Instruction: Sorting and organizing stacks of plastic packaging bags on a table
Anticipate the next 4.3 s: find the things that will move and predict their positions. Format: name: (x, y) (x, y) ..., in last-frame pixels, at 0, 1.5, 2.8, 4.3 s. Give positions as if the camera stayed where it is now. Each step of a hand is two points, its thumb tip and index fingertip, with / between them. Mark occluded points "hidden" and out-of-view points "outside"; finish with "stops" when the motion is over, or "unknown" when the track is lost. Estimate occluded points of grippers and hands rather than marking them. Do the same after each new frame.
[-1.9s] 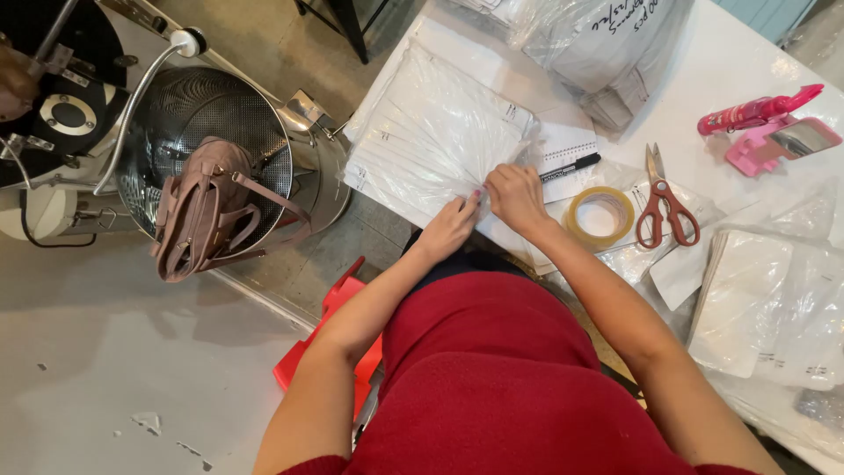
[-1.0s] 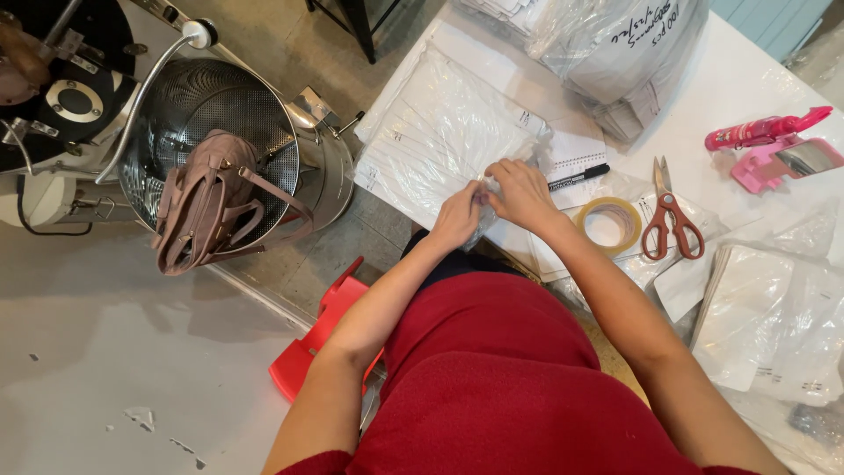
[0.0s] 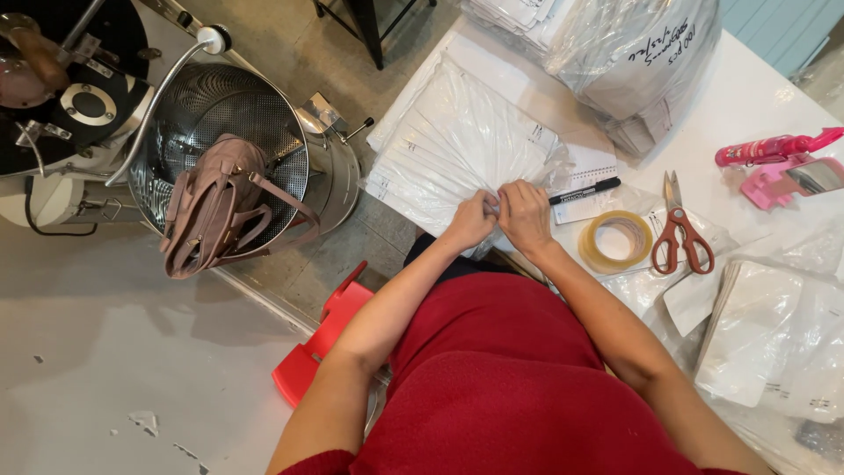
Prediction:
clear plastic packaging bag: (464, 149) (440, 78) (501, 155) (501, 155)
small scrap of clear tape: hidden hidden (474, 169) (354, 143)
left hand: (492, 218)/(495, 205) (456, 101)/(464, 107) (468, 160)/(480, 170) (348, 150)/(362, 137)
right hand: (501, 191)/(501, 194) (616, 165)/(605, 167) (472, 175)/(473, 173) (359, 140)/(366, 144)

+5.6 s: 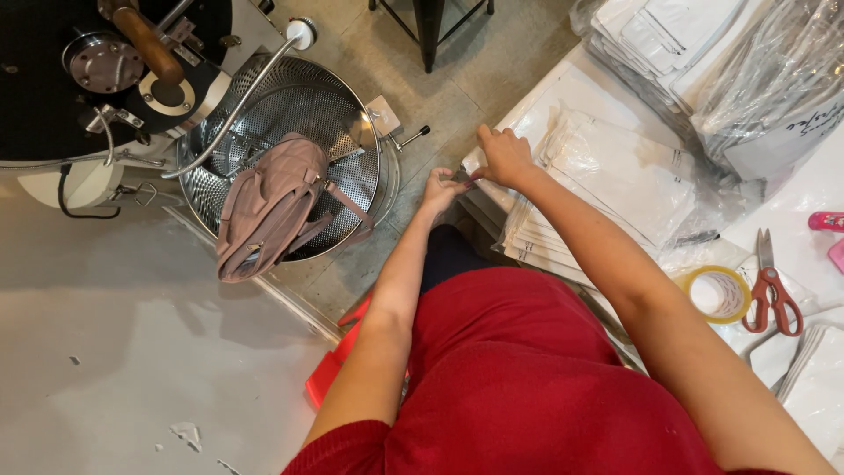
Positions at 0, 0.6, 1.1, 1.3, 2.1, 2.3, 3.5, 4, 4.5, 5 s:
clear plastic packaging bag: (607, 191) (607, 191) (607, 191) (607, 191) (607, 191) (607, 191) (576, 196) (562, 194) (540, 186) (531, 186)
left hand: (475, 183)/(454, 170) (469, 182)/(442, 174) (464, 186)/(437, 180) (461, 186)/(432, 182) (481, 176)/(476, 168) (506, 178)/(503, 174) (569, 139)/(531, 142) (553, 134)/(524, 129) (498, 100)/(507, 111) (491, 123)/(489, 121)
right hand: (472, 179)/(482, 143) (497, 158)/(510, 141) (548, 166)/(561, 160) (550, 175)/(559, 169) (561, 215)/(556, 198) (646, 231)/(647, 214) (617, 210)/(644, 200) (620, 215)/(640, 200) (590, 223)/(585, 215) (566, 230)/(578, 220)

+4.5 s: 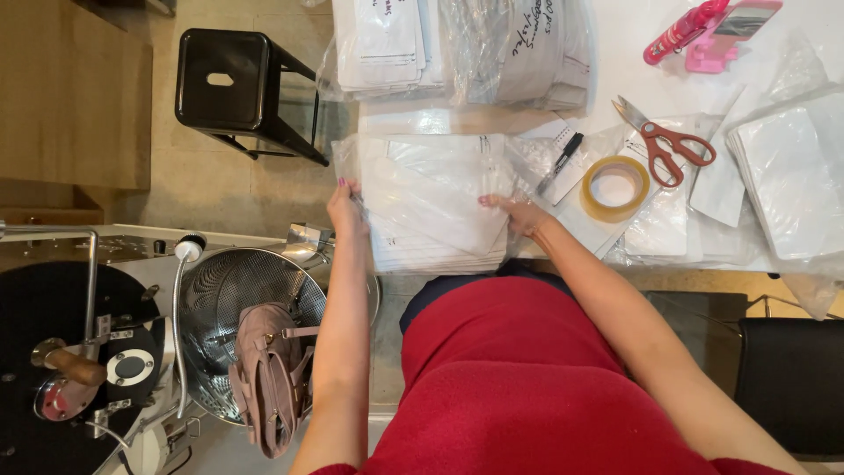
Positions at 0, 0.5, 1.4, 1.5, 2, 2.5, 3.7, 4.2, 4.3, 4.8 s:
clear plastic packaging bag: (433, 202) (433, 203) (441, 203) (446, 205) stops
labelled plastic-wrapped bundle of white pouches: (514, 50) (514, 50) (514, 50) (514, 50) (506, 21) (504, 19) outside outside stops
left hand: (340, 180)/(353, 180) (360, 189)/(356, 191) (402, 122)/(380, 111) (446, 93)/(408, 80) (530, 20)/(437, 16) (486, 64)/(475, 71) outside outside outside (583, 105)/(566, 35)
right hand: (491, 198)/(486, 192) (477, 219)/(486, 199) (484, 200)/(504, 178) (484, 207)/(499, 184) (547, 148)/(546, 148) (529, 74)/(496, 104) outside outside outside (562, 27)/(514, 39)

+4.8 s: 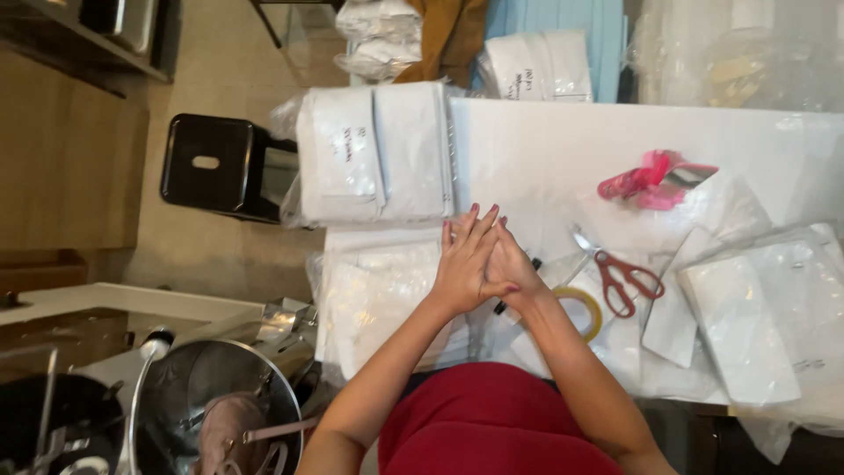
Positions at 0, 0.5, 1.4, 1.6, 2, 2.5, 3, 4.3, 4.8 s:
clear plastic packaging bag: (392, 301) (382, 333) (392, 354) (397, 350) (393, 362) (364, 368) (357, 366) (365, 379) (379, 370)
left hand: (523, 291)/(503, 222) (305, 312)/(291, 311) (320, 317)/(318, 314) (332, 295)/(332, 294) (360, 309)/(321, 293) (302, 336)/(297, 316) (299, 322)/(305, 313) (275, 335)/(294, 331) (277, 342)/(293, 346)
right hand: (499, 216)/(459, 215) (473, 320)/(472, 310) (462, 290)/(473, 291) (450, 287)/(469, 285) (440, 297)/(474, 285) (435, 344)/(450, 312) (431, 349)/(422, 324) (419, 378)/(426, 365) (544, 431)/(555, 413)

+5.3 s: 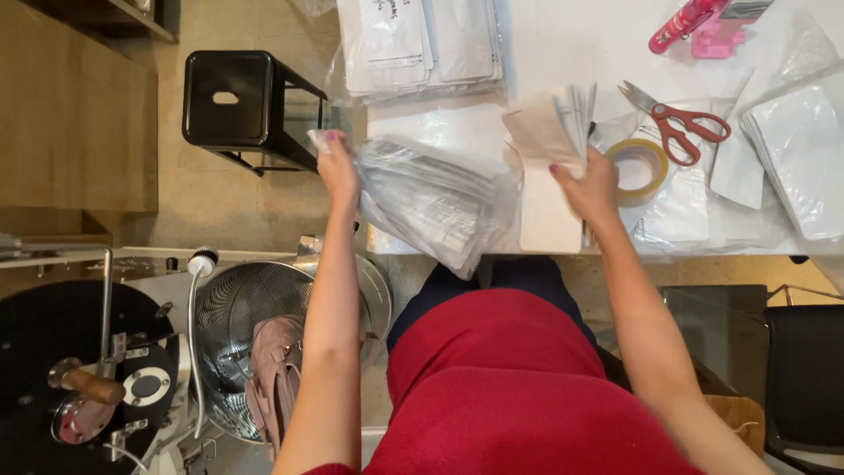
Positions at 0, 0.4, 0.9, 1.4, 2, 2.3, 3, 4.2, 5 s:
clear plastic packaging bag: (425, 201) (429, 204) (431, 199) (423, 195) (424, 191) (426, 192) (423, 172) (387, 167) (377, 161)
stack of white pouches: (551, 172) (523, 168) (537, 172) (526, 158) stops
stack of white pouches: hidden hidden hidden hidden hidden hidden (433, 149) (528, 197) (476, 173)
left hand: (333, 131)/(347, 138) (337, 153)/(352, 160) (388, 155)/(363, 155) (348, 167)/(347, 166) (366, 184)/(365, 202) (382, 166)/(360, 180) (371, 120)/(374, 124) (317, 155)/(314, 154) (373, 164)/(339, 161)
right hand: (552, 165)/(569, 157) (529, 170)/(544, 152) (533, 172)/(582, 139) (462, 244)/(466, 241) (421, 204)/(439, 150) (430, 204)/(446, 153) (442, 168)/(445, 164) (528, 201)/(523, 187) (473, 179)/(483, 172)

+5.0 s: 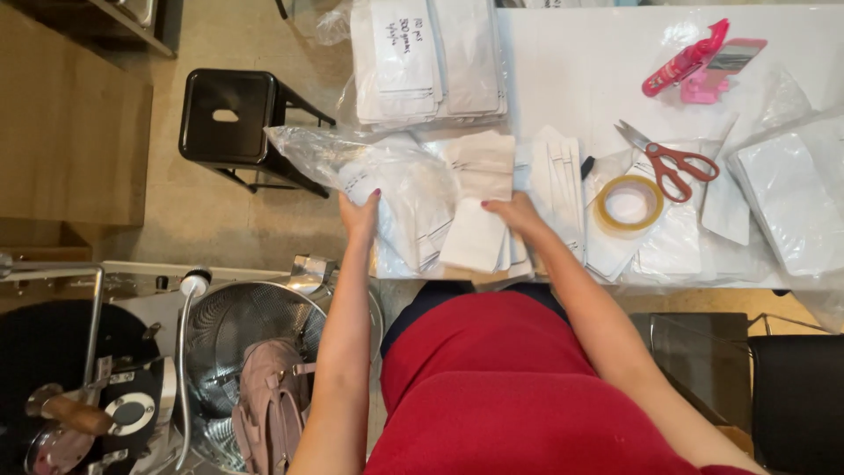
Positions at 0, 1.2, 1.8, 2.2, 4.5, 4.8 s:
clear plastic packaging bag: (382, 185) (375, 172) (379, 154) (290, 112) outside (825, 189)
stack of white pouches: (481, 201) (504, 190) stops
stack of white pouches: (406, 205) (403, 198) (429, 217) (456, 218) (449, 205) (447, 206)
left hand: (380, 188)/(345, 184) (366, 180)/(379, 185) (365, 148)/(356, 144) (272, 109)/(264, 110) (474, 195)/(412, 165) (472, 200)/(414, 165)
right hand: (478, 206)/(487, 199) (392, 227)/(412, 173) (434, 214)/(444, 209) (451, 227)/(462, 222) outside (564, 227)/(567, 220)

